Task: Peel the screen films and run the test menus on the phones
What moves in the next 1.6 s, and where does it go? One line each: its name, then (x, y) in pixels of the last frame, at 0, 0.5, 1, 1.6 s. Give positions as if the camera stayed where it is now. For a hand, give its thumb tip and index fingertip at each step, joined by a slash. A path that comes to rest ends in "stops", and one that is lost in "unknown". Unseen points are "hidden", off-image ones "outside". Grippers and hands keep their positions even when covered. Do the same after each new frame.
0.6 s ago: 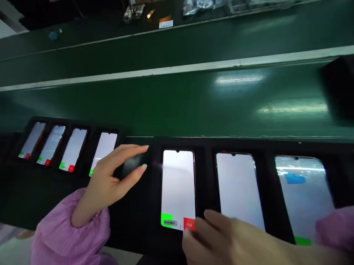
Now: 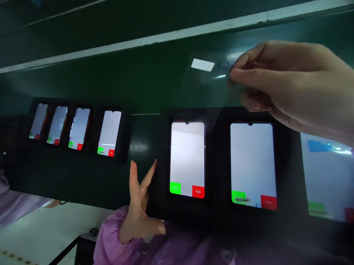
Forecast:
clear screen film with label: (202, 92) (201, 115) (187, 163) (187, 163)
left hand: (164, 227)/(130, 164) (191, 210)/(142, 181) (186, 217)/(158, 199) (185, 207)/(196, 211)
right hand: (225, 75)/(226, 76) (232, 107)/(222, 102) (252, 235)/(227, 205) outside

